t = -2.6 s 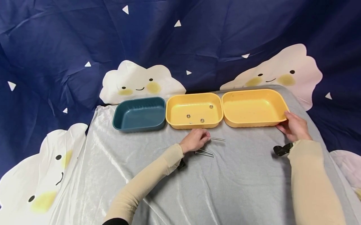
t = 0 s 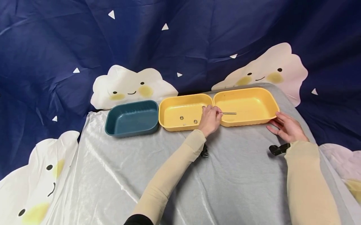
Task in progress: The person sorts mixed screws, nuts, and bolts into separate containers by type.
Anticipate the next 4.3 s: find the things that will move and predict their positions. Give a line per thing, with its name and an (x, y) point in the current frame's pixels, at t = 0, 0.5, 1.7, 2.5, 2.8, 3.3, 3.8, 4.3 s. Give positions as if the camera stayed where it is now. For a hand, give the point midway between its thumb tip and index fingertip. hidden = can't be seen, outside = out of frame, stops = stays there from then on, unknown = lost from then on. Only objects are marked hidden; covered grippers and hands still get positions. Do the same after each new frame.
long silver bolt: (228, 113) hidden (219, 116) stops
left hand: (226, 113) (227, 112) (220, 118) (204, 141) (198, 145) (195, 149) stops

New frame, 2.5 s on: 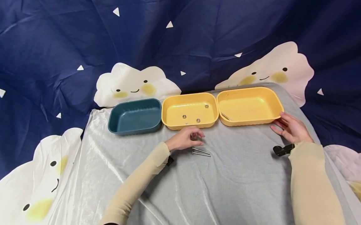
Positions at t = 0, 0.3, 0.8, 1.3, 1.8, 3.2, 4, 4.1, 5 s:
long silver bolt: (201, 151) (201, 151) (201, 151) (201, 151) (201, 151) (201, 147) (205, 142) (206, 141) (219, 124)
left hand: (207, 140) (200, 145) (198, 148) (197, 148) (198, 149) (197, 146) (203, 142) (204, 141) (215, 124)

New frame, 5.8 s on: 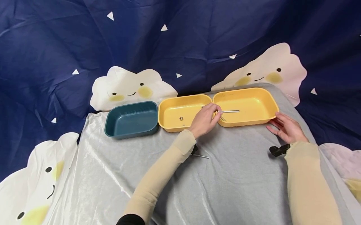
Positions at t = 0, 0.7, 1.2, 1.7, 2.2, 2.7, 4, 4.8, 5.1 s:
left hand: (225, 113) (228, 115) (231, 113) (227, 109) (223, 113) (216, 127) (198, 154) stops

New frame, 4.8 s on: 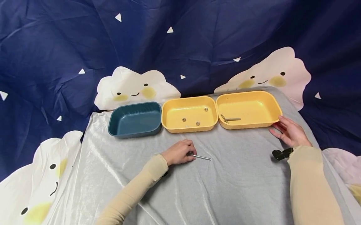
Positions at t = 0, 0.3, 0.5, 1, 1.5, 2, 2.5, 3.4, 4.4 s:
long silver bolt: (202, 157) (202, 157) (202, 157) (205, 155) (212, 145) (217, 131) (224, 123) (231, 117) (232, 120)
left hand: (199, 157) (199, 157) (199, 157) (202, 154) (208, 145) (214, 131) (220, 124) (229, 118) (232, 119)

